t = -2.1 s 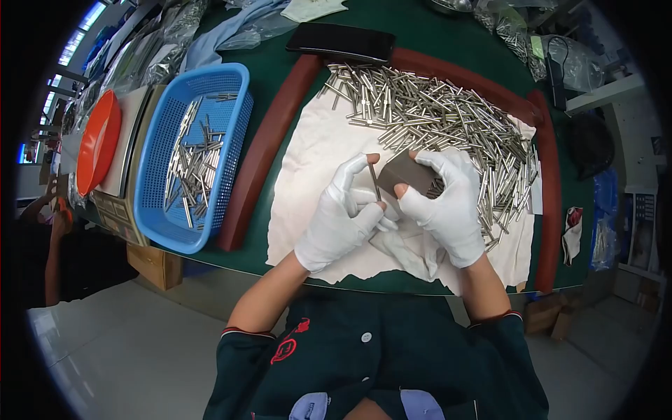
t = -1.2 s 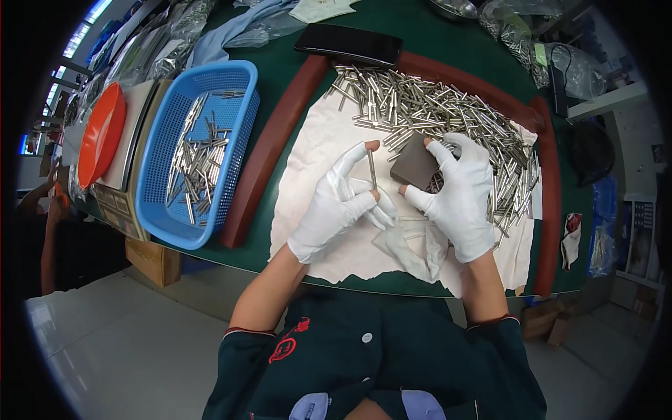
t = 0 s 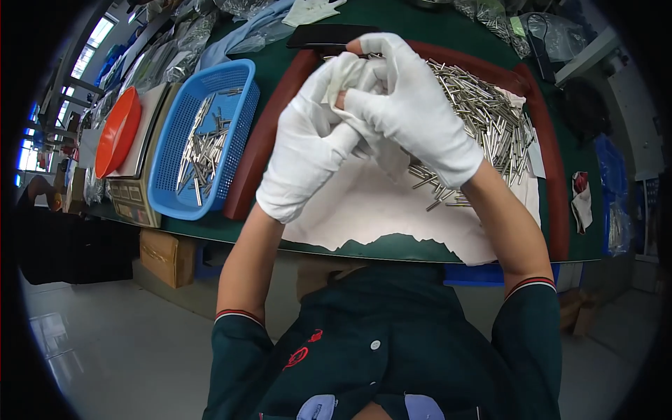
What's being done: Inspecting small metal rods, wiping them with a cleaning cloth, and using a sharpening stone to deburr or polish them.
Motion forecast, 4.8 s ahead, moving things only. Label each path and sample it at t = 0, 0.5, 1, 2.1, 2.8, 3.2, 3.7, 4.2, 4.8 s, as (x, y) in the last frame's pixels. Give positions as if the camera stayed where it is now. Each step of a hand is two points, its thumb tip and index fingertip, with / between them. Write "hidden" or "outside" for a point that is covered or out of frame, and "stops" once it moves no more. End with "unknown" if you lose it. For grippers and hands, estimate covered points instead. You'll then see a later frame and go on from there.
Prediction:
grey-brown sharpening block: (397, 142) (397, 142) (397, 142) (397, 142) (397, 142) (397, 142) (397, 142) (400, 141) (462, 82)
small white cleaning cloth: (362, 105) (359, 154) (372, 177) (378, 186) (372, 197) (377, 197) (394, 198) stops
small metal rod: (356, 136) (330, 133) (348, 161) (360, 169) (366, 191) (191, 156) hidden hidden hidden
left hand: (360, 116)/(346, 58) (335, 162)/(331, 101) (347, 190)/(354, 128) (367, 204)/(359, 145) (359, 220)/(368, 168) (194, 186)/(181, 139) (181, 168)/(172, 143) (326, 129)/(329, 111) (384, 129)/(382, 115)
right hand: (336, 98)/(349, 57) (357, 112)/(347, 115) (358, 165)/(351, 174) (369, 168)/(359, 165) (360, 200)/(365, 208) (400, 201)/(397, 196) (425, 130)/(432, 115) (412, 160)/(404, 96) (447, 107)/(490, 73)

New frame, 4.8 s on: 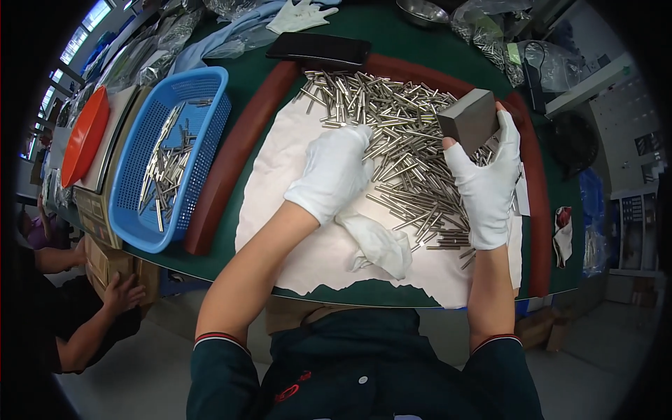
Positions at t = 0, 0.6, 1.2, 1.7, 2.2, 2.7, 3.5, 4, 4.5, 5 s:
grey-brown sharpening block: (468, 121) (438, 134) (370, 144) (357, 168) (353, 172) (357, 165) (367, 165) (377, 159) (375, 164) (382, 161)
small metal rod: hidden (336, 140) (319, 153) (339, 161) (335, 167) (336, 168) (340, 167) (337, 162) (347, 171) (345, 171)
left hand: (366, 158)/(366, 142) (337, 168)/(343, 128) (332, 176)/(318, 133) (330, 190)/(338, 139) (327, 188)/(336, 145) (329, 194)/(336, 149) (339, 190)/(338, 144) (342, 188)/(332, 142) (343, 196)/(347, 148) (348, 198)/(343, 150)
right hand: (441, 142)/(492, 107) (417, 160)/(461, 112) (360, 182)/(398, 121) (351, 210)/(375, 142) (349, 215)/(368, 150) (350, 207)/(375, 147) (358, 198)/(386, 148) (368, 185)/(395, 144) (368, 191)/(390, 149) (372, 186)/(402, 150)

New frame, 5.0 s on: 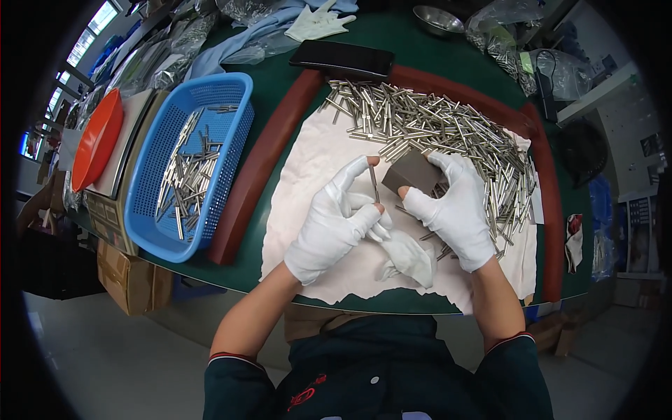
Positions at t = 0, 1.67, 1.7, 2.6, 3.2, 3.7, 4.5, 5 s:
grey-brown sharpening block: (411, 174) (410, 177) (411, 177) (404, 181) (419, 173) (434, 164) (414, 167) (409, 172)
small metal rod: (374, 184) (370, 181) (370, 181) (370, 180) (369, 179) (373, 180) (374, 185) (353, 177)
left hand: (378, 210)/(371, 162) (373, 206)/(365, 159) (373, 206)/(365, 159) (377, 207)/(369, 159) (373, 205)/(366, 154) (370, 203)/(363, 172) (356, 175)/(362, 175) (331, 161)/(332, 160)
right hand: (399, 198)/(426, 163) (400, 195)/(427, 163) (399, 196)/(426, 164) (388, 208)/(420, 166) (405, 193)/(433, 160) (461, 171)/(422, 147) (451, 164)/(404, 158) (445, 168)/(403, 161)

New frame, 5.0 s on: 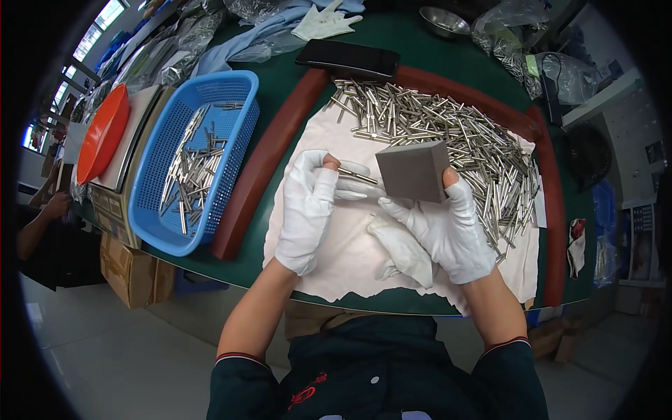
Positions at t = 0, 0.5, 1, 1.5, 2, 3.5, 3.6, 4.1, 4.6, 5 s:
grey-brown sharpening block: (413, 171) (413, 175) (408, 178) (403, 182) (412, 179) (399, 183) (396, 189) (417, 172) (398, 184) (396, 187)
small metal rod: (357, 175) (362, 185) (353, 184) (353, 176) (349, 158) (376, 177) (375, 180) stops
left hand: (336, 159)/(336, 158) (343, 162)/(344, 168) (339, 158)/(341, 164) (348, 167)/(348, 156) (354, 182)/(344, 143) (365, 206)/(374, 157) (368, 210)/(376, 163) (380, 206)/(368, 160) (380, 204)/(369, 156) (374, 205)/(366, 156)
right hand: (448, 168)/(406, 160) (448, 167)/(399, 163) (444, 167)/(392, 170) (438, 170)/(384, 172) (443, 182)/(394, 164) (382, 221)/(408, 164) (385, 221)/(409, 165) (404, 191)/(428, 157) (385, 208)/(410, 169) (384, 215)/(410, 169)

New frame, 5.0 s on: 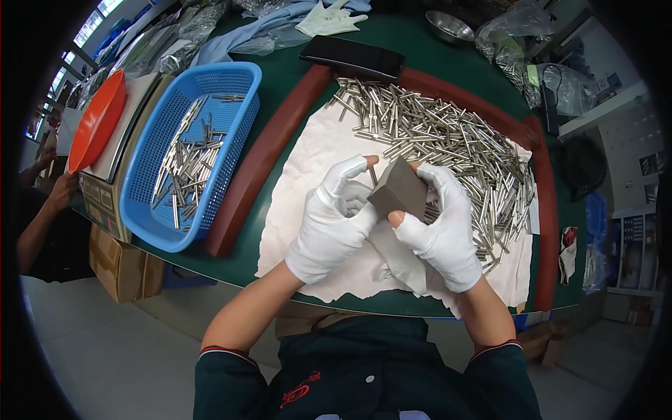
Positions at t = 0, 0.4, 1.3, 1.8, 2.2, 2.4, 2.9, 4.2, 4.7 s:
grey-brown sharpening block: (398, 190) (399, 192) (404, 184) (401, 189) (418, 176) (412, 181) (405, 191) (413, 185) (416, 182)
right hand: (385, 217)/(412, 172) (384, 222)/(412, 175) (393, 204)/(416, 172) (385, 217)/(413, 174) (405, 195)/(431, 166) (401, 203)/(424, 163) (394, 220)/(413, 173) (400, 209)/(424, 169) (405, 199)/(433, 167)

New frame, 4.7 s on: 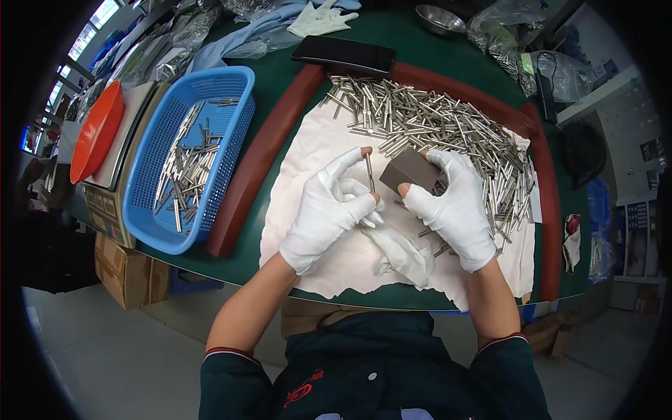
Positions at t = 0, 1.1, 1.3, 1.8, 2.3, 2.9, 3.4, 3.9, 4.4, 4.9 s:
grey-brown sharpening block: (410, 173) (415, 171) (398, 182) (433, 170) (423, 173) stops
small white cleaning cloth: (402, 256) (402, 256) (402, 256) (402, 256) (385, 244) (400, 220) (386, 208) (415, 196) (411, 230) (372, 246)
small metal rod: (370, 173) (373, 175) (374, 170) (369, 169) (365, 166) (393, 197) (383, 186) (411, 183) (391, 217) (168, 199)
left hand: (375, 200)/(363, 153) (374, 202)/(368, 152) (377, 201)/(370, 151) (370, 196)/(363, 149) (367, 192)/(358, 144) (384, 224)/(397, 178) (384, 210)/(389, 161) (357, 168)/(394, 165) (382, 219)/(388, 213) (166, 205)/(160, 198)
right hand: (400, 191)/(428, 159) (406, 190)/(430, 158) (392, 201)/(415, 161) (428, 199)/(449, 138) (386, 259)/(403, 241) (384, 216)/(395, 219) (375, 210)/(375, 199) (396, 204)/(401, 198) (393, 236)/(403, 238) (364, 264)/(362, 236)

